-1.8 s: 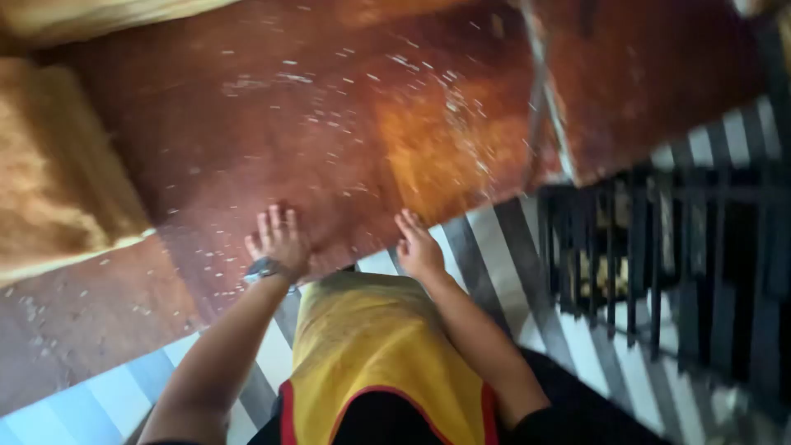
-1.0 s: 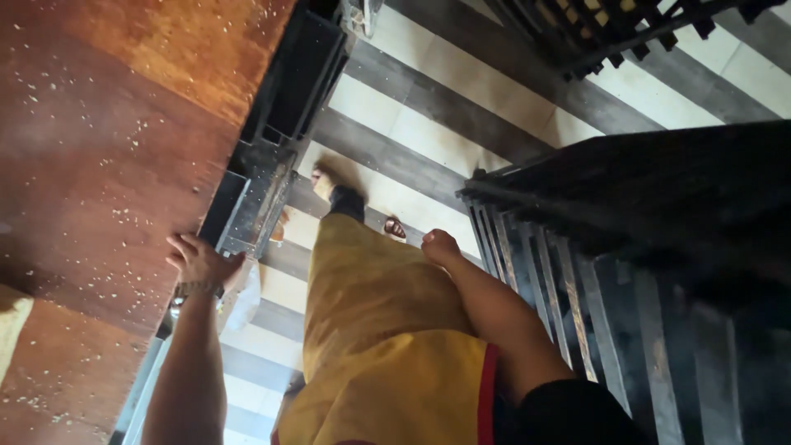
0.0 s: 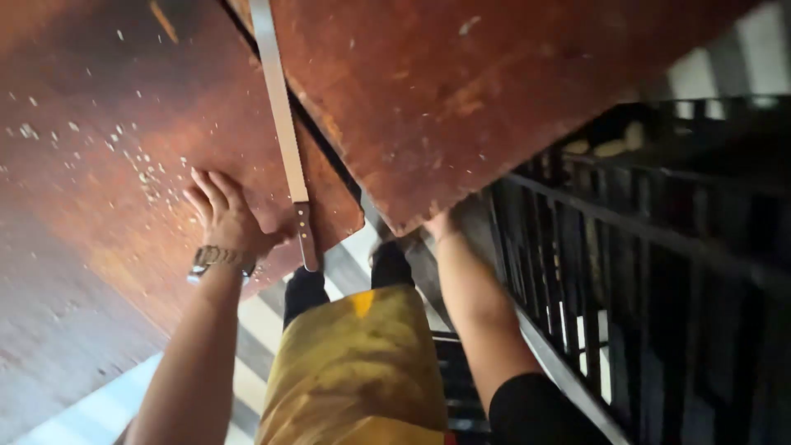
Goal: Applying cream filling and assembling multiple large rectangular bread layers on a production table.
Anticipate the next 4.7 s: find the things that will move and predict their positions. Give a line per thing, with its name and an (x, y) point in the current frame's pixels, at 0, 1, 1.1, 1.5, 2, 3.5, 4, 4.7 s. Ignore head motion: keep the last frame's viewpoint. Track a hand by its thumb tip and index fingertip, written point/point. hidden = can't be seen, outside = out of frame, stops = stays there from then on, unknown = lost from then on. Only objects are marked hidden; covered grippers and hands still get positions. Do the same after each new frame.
blue plastic bucket of cream: hidden hidden hidden (487, 249) (543, 324) outside outside outside
long black-handled icing spatula: hidden hidden hidden hidden (491, 362) outside hidden hidden
left hand: (297, 241)/(214, 181) (290, 219)/(193, 157) (291, 229)/(196, 164) (320, 240)/(245, 172) (328, 309)/(313, 281) outside outside outside
right hand: (438, 192)/(430, 184) (439, 193)/(433, 185) (450, 200)/(445, 190) (515, 292)/(511, 285) outside outside outside outside

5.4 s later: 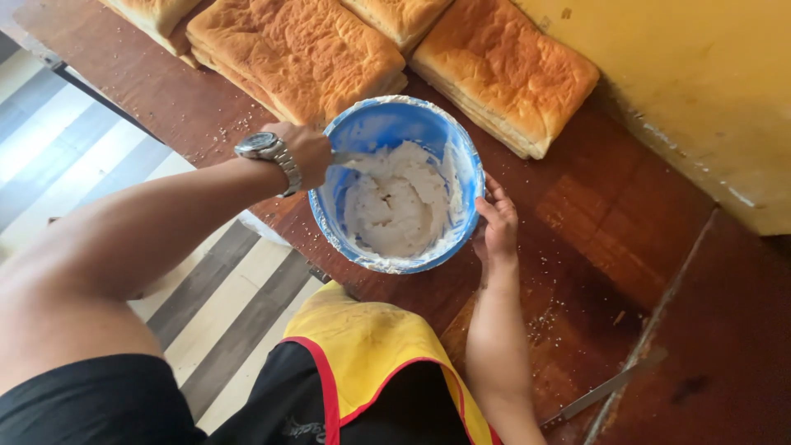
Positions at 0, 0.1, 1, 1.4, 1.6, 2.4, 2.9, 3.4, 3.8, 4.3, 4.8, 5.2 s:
blue plastic bucket of cream: (395, 184) (396, 184) (362, 181) stops
long black-handled icing spatula: (347, 158) (357, 159) (306, 198) (328, 189) stops
bread layer with wrinkled golden crust: (507, 68) (507, 68) (507, 68) (515, 61) (515, 62) (507, 122) (518, 307) (519, 330) (565, 309) (605, 228) stops
pale rectangular bread layer: (476, 114) (476, 114) (476, 114) (476, 101) (478, 107) (468, 155) (467, 239) (456, 265) (484, 304) stops
left hand: (312, 167)/(310, 165) (330, 163)/(321, 164) (251, 195)/(244, 182) (323, 318)/(307, 325) (407, 296)/(413, 280) (508, 149)/(494, 154) (442, 260)/(429, 264) (443, 322)/(434, 293) (509, 229)/(513, 235) (471, 323)/(480, 294) (436, 286)/(438, 272) (453, 328)/(470, 295)
right hand: (476, 199)/(478, 172) (476, 199)/(479, 173) (480, 193)/(479, 177) (565, 122)/(559, 130) (569, 100)/(560, 105) (558, 191)/(539, 187) (564, 396)/(560, 384) (567, 407)/(581, 411) (718, 393)/(699, 371) (557, 368)/(580, 351) (508, 353)/(536, 326) (505, 347)/(537, 322)

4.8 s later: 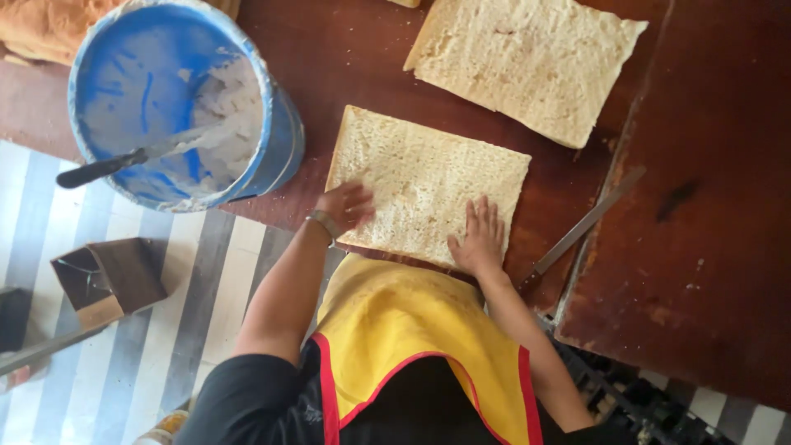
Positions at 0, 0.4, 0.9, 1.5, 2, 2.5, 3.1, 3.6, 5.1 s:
long black-handled icing spatula: (146, 153) (146, 153) (146, 153) (168, 133) (80, 78) (123, 171) (169, 159) (184, 159) (362, 207)
left hand: (358, 199)/(357, 184) (380, 235)/(387, 196) (244, 210)/(250, 196) (95, 146)/(96, 150) outside (64, 197)/(59, 197) (111, 172)/(123, 198) (88, 246)/(102, 248) (329, 251)/(336, 264)
right hand: (450, 237)/(472, 198) (448, 232)/(472, 194) (482, 217)/(495, 197) (491, 218)/(528, 202) (492, 229)/(529, 213) (488, 232)/(525, 212) (486, 230)/(526, 210) (490, 236)/(527, 217) (453, 252)/(499, 221)

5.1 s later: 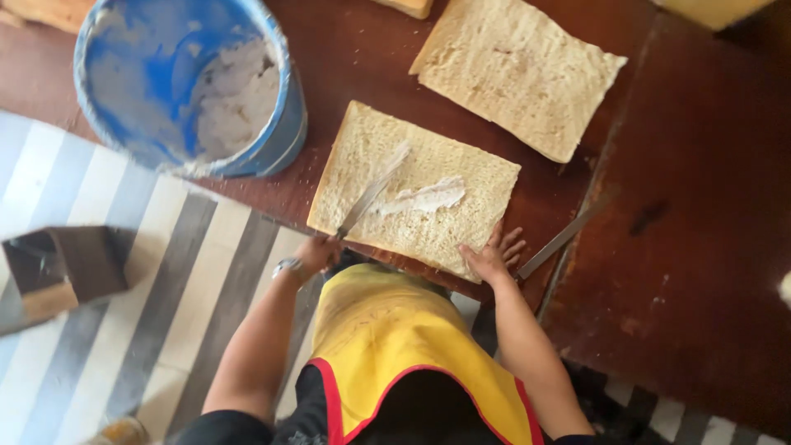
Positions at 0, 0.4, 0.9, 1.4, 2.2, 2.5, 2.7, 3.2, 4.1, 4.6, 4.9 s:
long black-handled icing spatula: (367, 198) (296, 243) (118, 129) (222, 100) (364, 188) (362, 212) (340, 242) (181, 141) (218, 136) (358, 204) (344, 229)
left hand: (336, 237)/(341, 250) (258, 283)/(260, 287) (99, 205)/(97, 207) (218, 117)/(208, 141) (328, 259)/(332, 237) (331, 252)/(326, 260) (282, 309)/(299, 286) (143, 200)/(164, 185) (155, 222)/(176, 213) (342, 254)/(340, 233) (291, 300)/(310, 276)
right hand: (457, 246)/(502, 218) (467, 236)/(507, 205) (483, 238)/(527, 208) (481, 238)/(523, 211) (484, 242)/(526, 213) (483, 241)/(525, 210) (486, 242)/(527, 211) stops

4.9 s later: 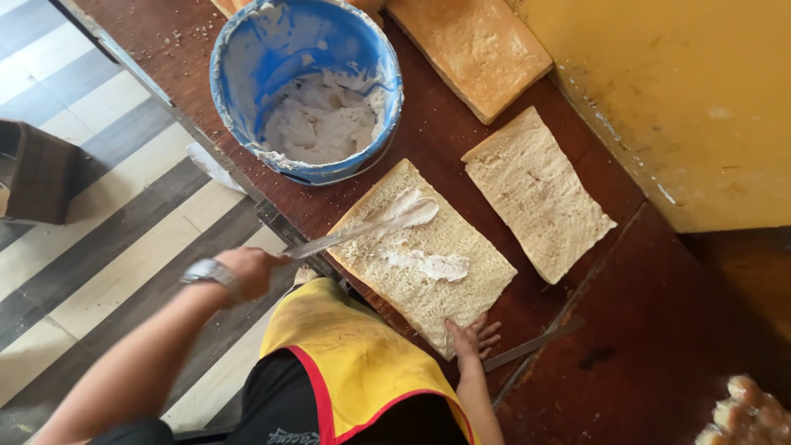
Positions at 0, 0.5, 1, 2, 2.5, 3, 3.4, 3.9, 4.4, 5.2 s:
long black-handled icing spatula: (346, 235) (298, 91) (338, 118) (367, 239) (355, 216) (418, 258) (426, 274) (461, 277) (416, 279) (412, 288)
left hand: (264, 269)/(290, 258) (239, 130)/(245, 129) (321, 123)/(309, 141) (327, 269)/(336, 259) (309, 246)/(320, 233) (380, 282)/(382, 279) (376, 297)/(383, 285) (427, 303)/(425, 301) (368, 312)/(372, 299) (350, 302)/(357, 295)
right hand: (444, 319)/(488, 311) (447, 318)/(490, 311) (443, 322)/(486, 316) (444, 320)/(484, 312) (444, 332)/(473, 319) (431, 340)/(460, 322) (482, 363)/(505, 361) (462, 385)/(510, 375) (464, 386)/(510, 378) (450, 387)/(477, 384)

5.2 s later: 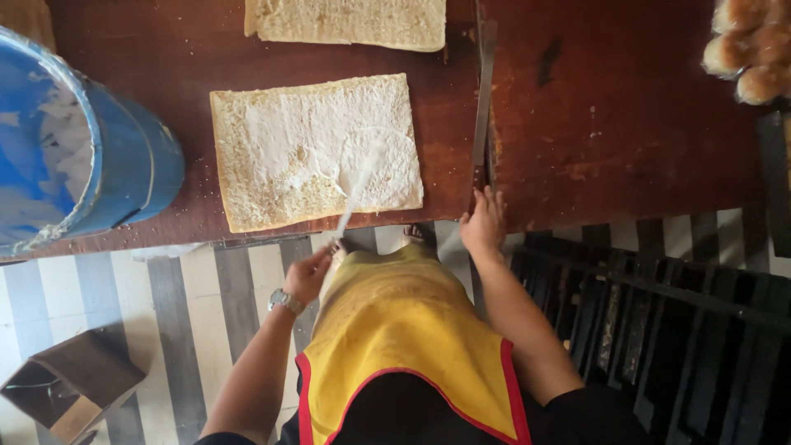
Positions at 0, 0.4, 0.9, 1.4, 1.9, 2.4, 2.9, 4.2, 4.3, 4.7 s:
long black-handled icing spatula: (357, 192) (370, 169) (350, 142) (314, 186) (215, 169) (247, 169) (192, 188) (219, 242) (209, 242) (236, 194)
serrated bread knife with wooden handle: (482, 121) (463, 117) stops
left hand: (330, 259)/(331, 246) (355, 222)/(356, 210) (350, 197)/(346, 185) (308, 234)/(300, 222) (231, 226)/(213, 204) (256, 220)/(239, 205) (236, 255)/(208, 232) (251, 299)/(230, 281) (250, 301)/(226, 283) (242, 250)/(229, 231)
right hand: (467, 212)/(481, 187) (468, 209)/(504, 181) (463, 217)/(498, 179) (470, 213)/(503, 177) (470, 211)/(506, 177) (477, 204)/(508, 170) (477, 200)/(508, 166) (480, 193)/(514, 155) (479, 195)/(512, 157) (480, 200)/(514, 163)

